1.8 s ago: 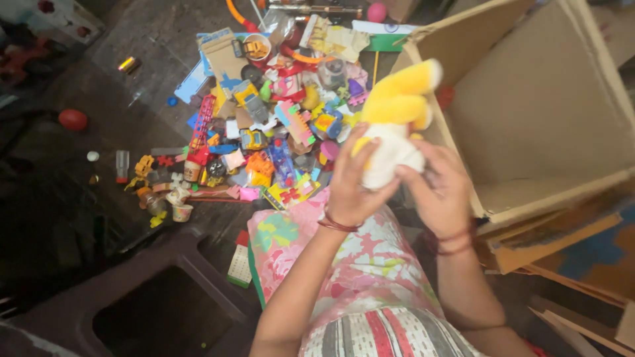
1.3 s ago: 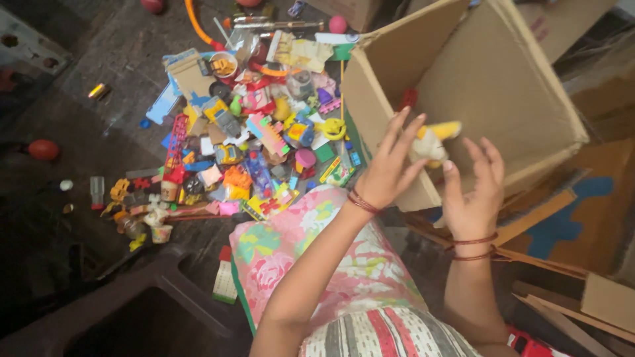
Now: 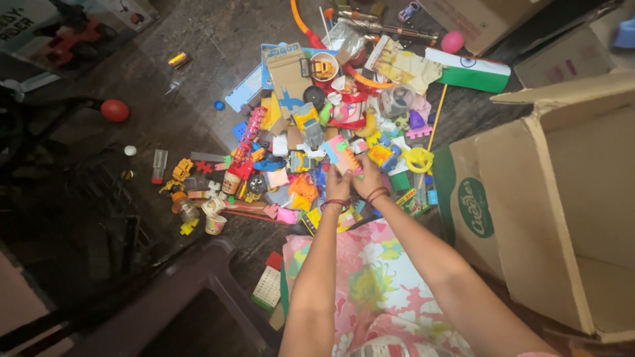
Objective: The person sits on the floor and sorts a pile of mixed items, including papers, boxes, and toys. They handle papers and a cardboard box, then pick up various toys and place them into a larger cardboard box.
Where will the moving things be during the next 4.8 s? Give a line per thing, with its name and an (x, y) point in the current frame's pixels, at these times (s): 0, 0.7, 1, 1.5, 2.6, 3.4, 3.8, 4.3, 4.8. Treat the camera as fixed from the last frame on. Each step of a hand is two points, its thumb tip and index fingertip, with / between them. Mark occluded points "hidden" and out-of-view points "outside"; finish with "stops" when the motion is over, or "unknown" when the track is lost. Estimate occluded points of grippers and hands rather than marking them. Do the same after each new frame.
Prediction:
pink and blue block slab with orange and green studs: (342, 156) outside hidden hidden hidden hidden hidden hidden hidden
white, pink and green block stack: hidden hidden hidden hidden (350, 159) (427, 196) (625, 264) (558, 191) (558, 191)
black and white cutout mask: hidden (341, 166) (341, 166) (341, 166) (321, 172) hidden hidden (355, 182) (340, 176)
left hand: (350, 171)/(336, 163) (622, 348)/outside outside (384, 210)/(378, 180) (342, 189)/(348, 177) (434, 241)/(427, 213) outside (382, 207)/(372, 185) (344, 181)/(335, 168)
right hand: (349, 172)/(356, 158) (587, 315)/outside (611, 339)/outside (401, 204)/(403, 186) (356, 170)/(363, 168) (442, 248)/(446, 230) outside (488, 277)/(520, 260) (343, 190)/(348, 168)

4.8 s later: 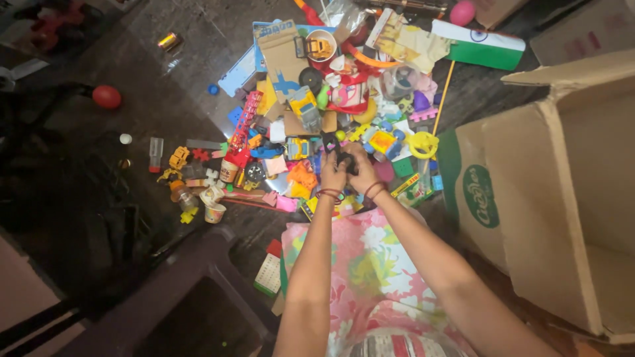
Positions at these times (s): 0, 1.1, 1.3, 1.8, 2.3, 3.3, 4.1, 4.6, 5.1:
black and white cutout mask: (339, 155) (553, 173) (575, 238) (575, 238) (575, 238) (575, 238) hidden hidden hidden
blue and yellow toy car: (384, 143) (384, 143) (384, 143) (384, 143) (385, 138) (419, 198) outside hidden hidden
left hand: (343, 161)/(334, 148) (547, 321)/(566, 253) (609, 346)/outside (466, 236)/(474, 193) (378, 199)/(363, 169) (396, 211)/(388, 189) outside (357, 204)/(353, 187) (351, 202)/(343, 185)
right hand: (342, 170)/(346, 149) (599, 286)/(613, 288) outside (484, 241)/(489, 228) (385, 159)/(397, 125) (427, 242)/(439, 232) outside (452, 255)/(452, 247) (370, 183)/(366, 174)

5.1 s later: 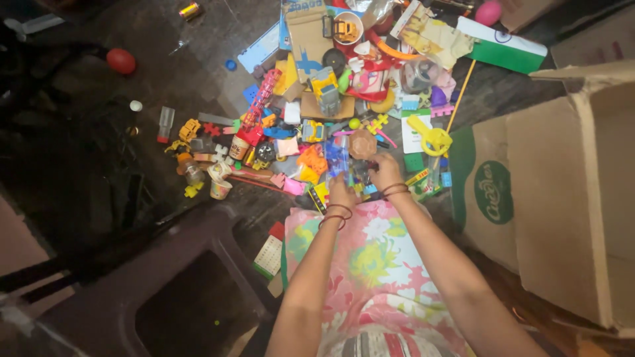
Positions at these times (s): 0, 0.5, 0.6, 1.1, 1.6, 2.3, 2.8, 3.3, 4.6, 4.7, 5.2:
brown plastic bowl: (362, 145) (362, 147) (364, 156) (345, 187) (348, 190) (354, 196) (516, 221) hidden hidden hidden hidden
pink plastic bowl: hidden hidden hidden (389, 170) (392, 169) (356, 193) (510, 217) (630, 259) hidden hidden hidden
left hand: (350, 188)/(345, 170) (351, 179)/(348, 169) (349, 174)/(350, 170) (342, 183)/(341, 173) (342, 182)/(342, 172) (350, 200)/(346, 181) (485, 218)/(484, 182) (610, 264)/(615, 238) (350, 191)/(344, 173) (358, 187)/(351, 166) (369, 186)/(363, 171)
right hand: (372, 168)/(369, 159) (371, 163)/(365, 157) (372, 170)/(366, 163) (380, 184)/(394, 160) (402, 168)/(404, 158) (364, 191)/(360, 180) (519, 236)/(555, 204) outside (383, 190)/(379, 183) (381, 188)/(379, 181) (385, 178)/(387, 175)

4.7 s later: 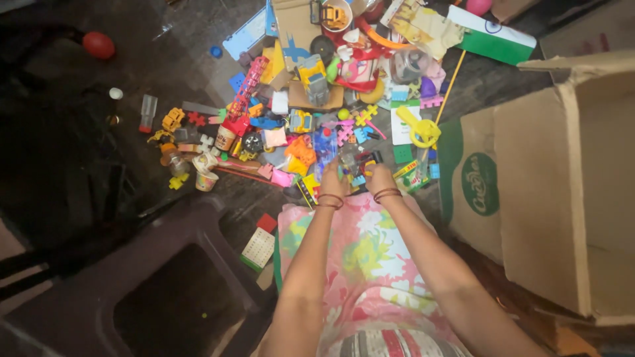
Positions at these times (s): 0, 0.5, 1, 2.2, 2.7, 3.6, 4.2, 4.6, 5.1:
red and yellow toy vehicle with black wheels: (368, 164) (376, 156) (381, 161) outside hidden hidden hidden hidden hidden
orange plastic animal toy: (301, 152) (301, 152) (301, 152) (301, 152) (301, 152) (301, 152) (298, 151) (296, 149) (339, 163)
small yellow plastic piece: (297, 167) (297, 167) (297, 167) (297, 167) (297, 167) (302, 167) (297, 167) (295, 169) (320, 175)
left hand: (345, 175)/(338, 154) (356, 174)/(350, 159) (370, 181)/(356, 176) (597, 319)/outside (581, 261)/outside (311, 183)/(294, 162) (301, 170)/(289, 160) (297, 173)/(292, 169) (313, 182)/(307, 172)
right hand: (368, 176)/(366, 169) (372, 166)/(374, 163) (377, 174)/(381, 168) (612, 306)/outside (616, 270)/outside (341, 184)/(343, 170) (307, 167)/(308, 145) (302, 163)/(307, 148) (340, 180)/(352, 164)

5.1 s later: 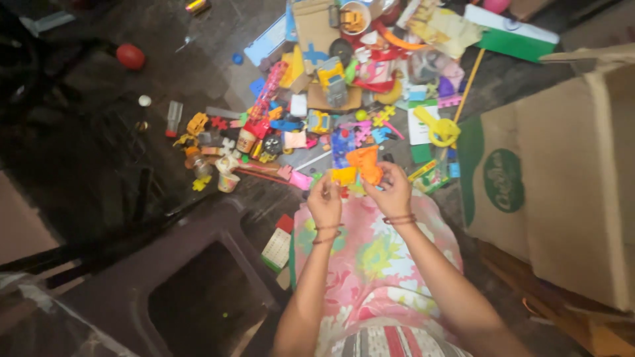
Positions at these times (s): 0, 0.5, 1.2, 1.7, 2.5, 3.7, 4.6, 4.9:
orange plastic animal toy: (365, 164) (589, 236) outside outside stops
small yellow plastic piece: (343, 176) (572, 255) outside hidden hidden hidden hidden hidden
pink interlocking puzzle piece: (363, 132) (363, 132) (363, 132) (363, 132) (363, 132) (363, 132) (391, 134) (388, 133)
yellow interlocking puzzle piece: (383, 116) (383, 116) (383, 116) (383, 116) (383, 116) (383, 116) (383, 116) (394, 124)
light blue building block: (380, 134) (380, 134) (380, 134) (380, 134) (380, 134) (418, 137) (418, 120) (424, 133)
left hand: (335, 183)/(329, 173) (504, 231)/(501, 215) outside outside (355, 168)/(345, 152) (369, 144)/(370, 131) (385, 149)/(385, 135) (392, 158)/(390, 133)
right hand: (364, 180)/(376, 165) (533, 251)/(591, 248) outside outside (387, 163)/(387, 149) (418, 143)/(418, 131) (407, 122)/(409, 118) (400, 134)/(396, 122)

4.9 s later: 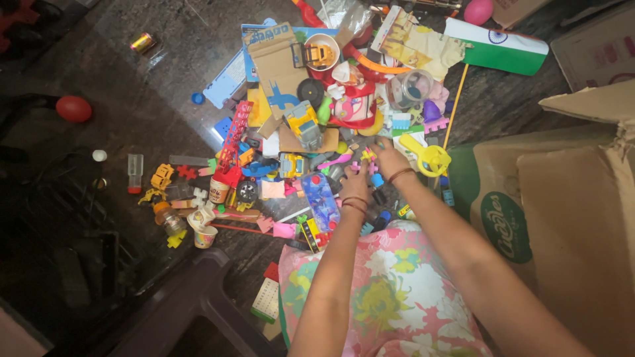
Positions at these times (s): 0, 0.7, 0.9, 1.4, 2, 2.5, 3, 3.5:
pink interlocking puzzle piece: (363, 168) (362, 174) (364, 177) (382, 200) (423, 263) outside outside hidden
yellow interlocking puzzle piece: (368, 155) (399, 186) (409, 182) (436, 212) outside outside hidden hidden
light blue building block: (401, 159) (417, 189) (422, 194) (438, 210) (473, 311) outside outside outside
left hand: (371, 188)/(366, 161) (369, 180)/(364, 171) (368, 177)/(361, 170) (370, 196)/(376, 193) (401, 248)/(420, 238) outside outside (551, 285)/(559, 251)
right hand: (376, 160)/(371, 147) (400, 188)/(410, 184) (407, 180)/(411, 178) (432, 200)/(426, 187) (513, 300)/(477, 266) outside outside outside

